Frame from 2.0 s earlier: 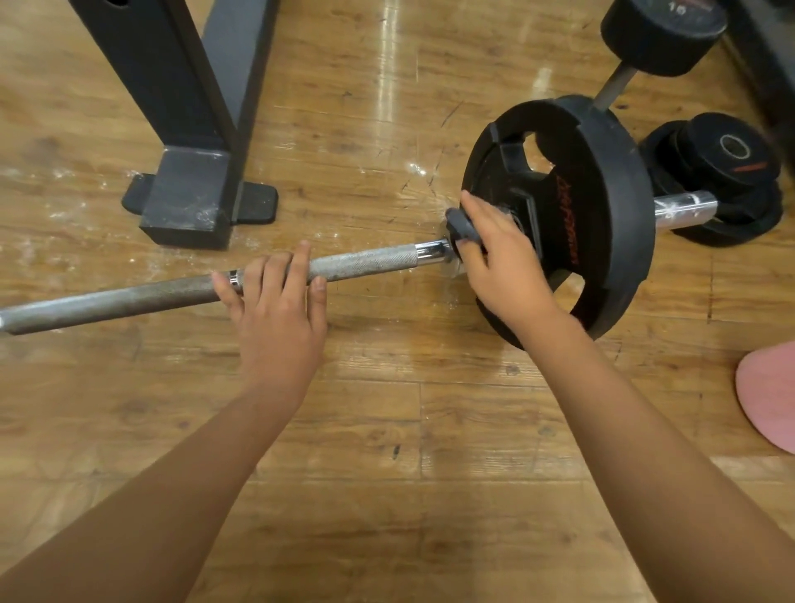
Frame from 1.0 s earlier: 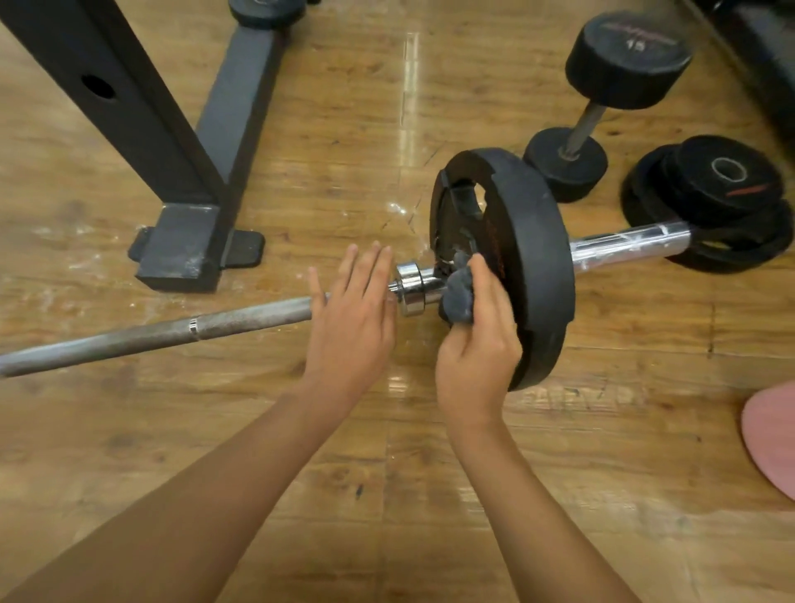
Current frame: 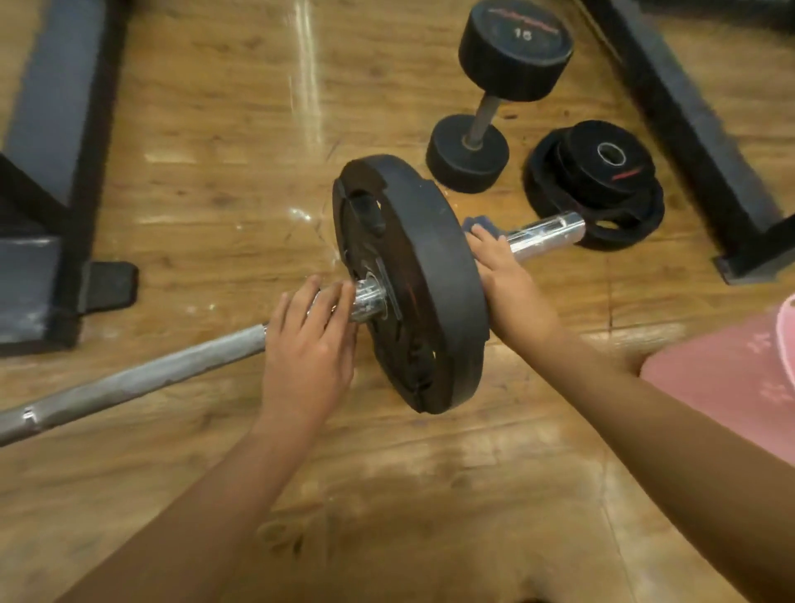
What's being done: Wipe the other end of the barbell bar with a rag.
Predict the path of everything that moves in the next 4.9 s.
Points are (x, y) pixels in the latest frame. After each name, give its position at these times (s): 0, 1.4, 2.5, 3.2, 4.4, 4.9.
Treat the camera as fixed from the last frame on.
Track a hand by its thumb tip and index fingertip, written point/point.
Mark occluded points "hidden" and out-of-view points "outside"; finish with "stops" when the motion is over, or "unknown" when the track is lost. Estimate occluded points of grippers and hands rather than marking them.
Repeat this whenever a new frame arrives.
grey and purple rag: (479, 228) (450, 275) (445, 257) (463, 270) (459, 295) (466, 300)
barbell with black weight plates: (242, 343) (270, 339) (267, 362) (271, 378) (272, 397) (286, 412)
left hand: (339, 319)/(338, 283) (365, 314)/(340, 286) (370, 337)/(346, 310) (379, 351)/(359, 322) (391, 367)/(370, 334) (382, 393)/(376, 351)
right hand: (470, 278)/(449, 243) (455, 252)/(447, 251) (435, 288)/(434, 265) (471, 289)/(456, 273) (472, 294)/(455, 292) (465, 330)/(449, 309)

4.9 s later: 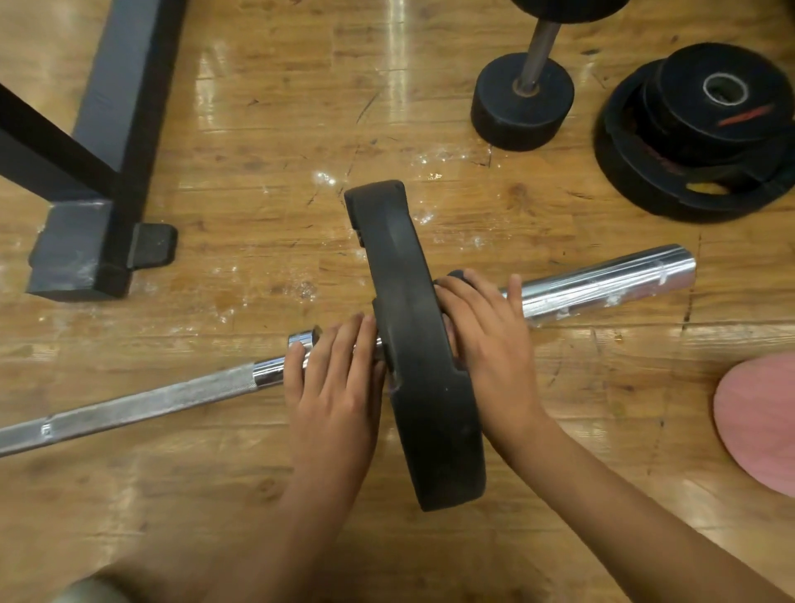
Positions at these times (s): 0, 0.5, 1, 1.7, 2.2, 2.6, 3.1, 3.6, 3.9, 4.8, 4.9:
grey and purple rag: (457, 277) (489, 336) (461, 264) (456, 256) (432, 241) (419, 220) (473, 212) (536, 229) (527, 249) (520, 310) (507, 303)
barbell with black weight plates: (242, 378) (243, 399) (236, 353) (224, 312) (221, 281) (214, 261) (220, 266) (227, 299) (229, 314) (228, 371) (229, 371)
left hand: (360, 371)/(353, 326) (372, 381)/(363, 342) (358, 326)/(352, 290) (346, 275)/(345, 270) (330, 248)/(330, 251) (331, 226)/(324, 219) (331, 231)/(325, 221) (333, 294)/(327, 248) (338, 297)/(338, 271) (358, 359)/(352, 315) (362, 362)/(354, 316)
right hand: (449, 312)/(440, 287) (504, 299)/(487, 292) (465, 265)/(455, 256) (461, 217)/(450, 219) (430, 196)/(423, 200) (416, 180)/(416, 190) (472, 168)/(463, 180) (545, 190)/(527, 197) (536, 208)/(517, 219) (533, 260)/(516, 276) (517, 280)/(506, 277)

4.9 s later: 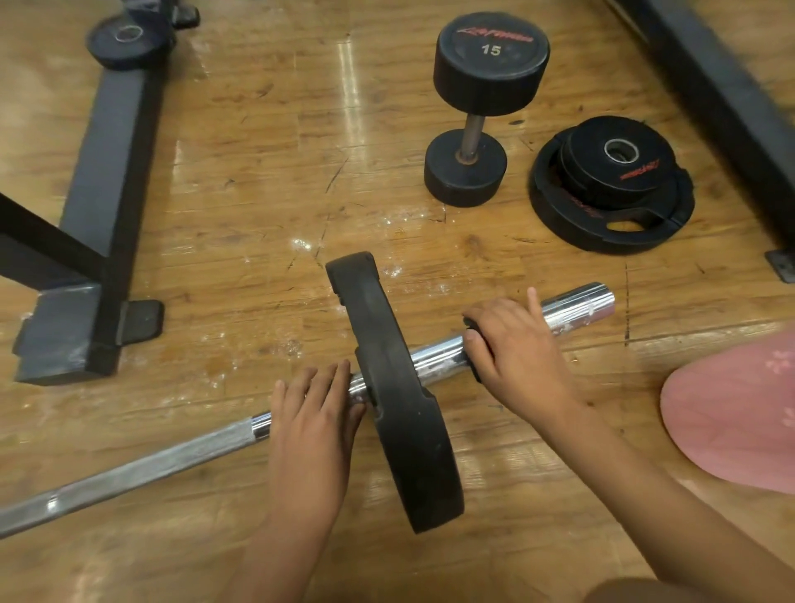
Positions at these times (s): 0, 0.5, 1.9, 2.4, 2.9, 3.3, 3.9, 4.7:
grey and purple rag: (472, 344) (510, 380) (535, 400) (505, 347) (485, 321) (482, 300) (508, 268) (486, 233)
barbell with black weight plates: (234, 435) (237, 476) (246, 507) (241, 447) (236, 405) (233, 383) (230, 362) (227, 346)
left hand: (353, 411)/(342, 370) (364, 441)/(349, 401) (372, 475)/(359, 433) (348, 416)/(344, 385) (329, 378)/(329, 361) (326, 354)/(320, 348) (323, 363)/(322, 319) (313, 339)/(313, 315)
right hand: (476, 324)/(469, 321) (511, 352)/(499, 344) (535, 383)/(521, 363) (512, 322)/(500, 313) (488, 294)/(475, 287) (485, 272)/(472, 270) (519, 239)/(504, 241) (490, 245)/(488, 220)

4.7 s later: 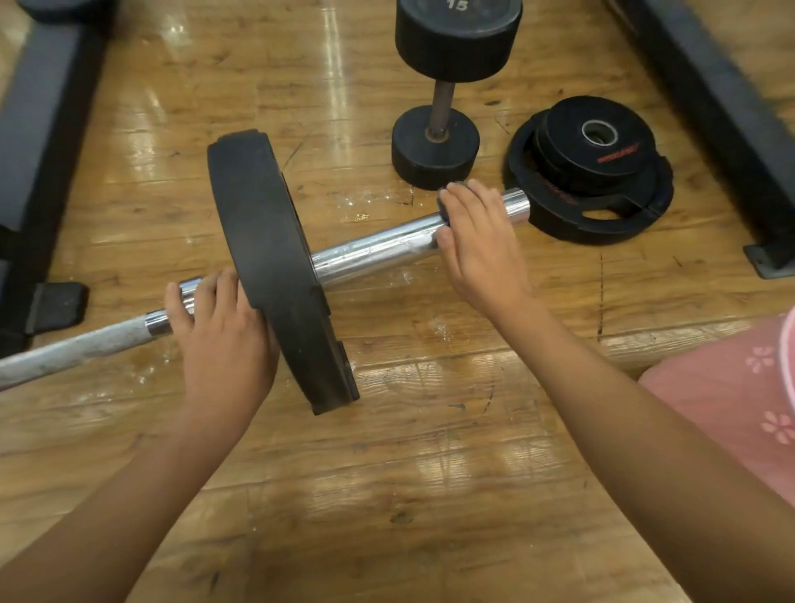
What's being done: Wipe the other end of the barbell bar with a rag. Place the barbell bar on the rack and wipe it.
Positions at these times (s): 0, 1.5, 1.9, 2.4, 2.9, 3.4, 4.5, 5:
grey and purple rag: (446, 211) (463, 235) (493, 256) (500, 274) (494, 262) (422, 118) outside outside
barbell with black weight plates: (128, 332) (137, 345) (143, 376) (148, 405) (134, 397) hidden hidden hidden
left hand: (242, 327)/(246, 299) (254, 331)/(251, 294) (272, 375)/(257, 313) (279, 410)/(264, 345) (250, 375)/(257, 321) (185, 170)/(187, 95) outside unknown
right hand: (449, 224)/(450, 196) (442, 242)/(462, 203) (473, 275)/(497, 227) (485, 296)/(493, 250) (505, 291)/(487, 233) (422, 168)/(414, 49) outside outside

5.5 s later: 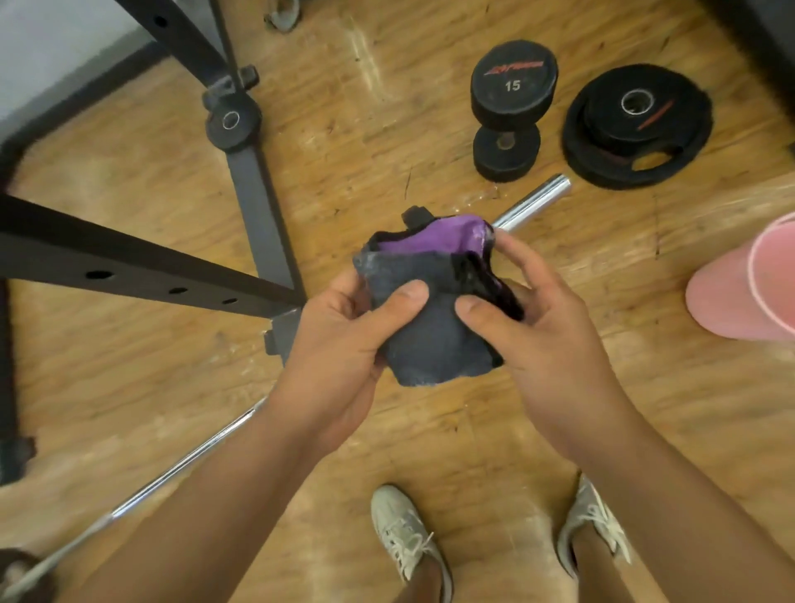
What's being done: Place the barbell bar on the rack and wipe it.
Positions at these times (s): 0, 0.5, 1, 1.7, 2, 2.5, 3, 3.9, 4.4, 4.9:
grey and purple rag: (432, 301) (440, 374) hidden hidden hidden hidden hidden hidden hidden hidden
left hand: (416, 290)/(417, 262) (400, 342)/(384, 256) unknown
right hand: (454, 304)/(471, 232) (494, 365)/(472, 318) unknown

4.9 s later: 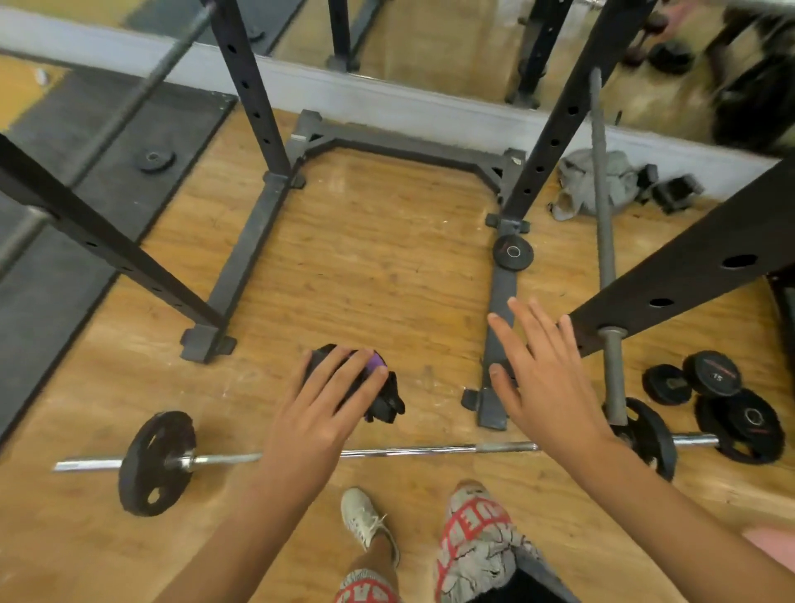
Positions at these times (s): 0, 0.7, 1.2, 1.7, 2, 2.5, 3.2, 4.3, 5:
grey and purple rag: (366, 384) (357, 181) (468, 68) (542, 12) outside outside outside outside outside
left hand: (346, 386)/(371, 360) (338, 170)/(363, 173) (449, 62)/(474, 59) (526, 11)/(551, 10) outside outside outside (668, 1)/outside (652, 1)/outside
right hand: (501, 366)/(499, 318) (451, 203)/(458, 165) (517, 100)/(527, 73) (583, 31)/(598, 8) (620, 18)/outside (717, 4)/outside outside outside outside

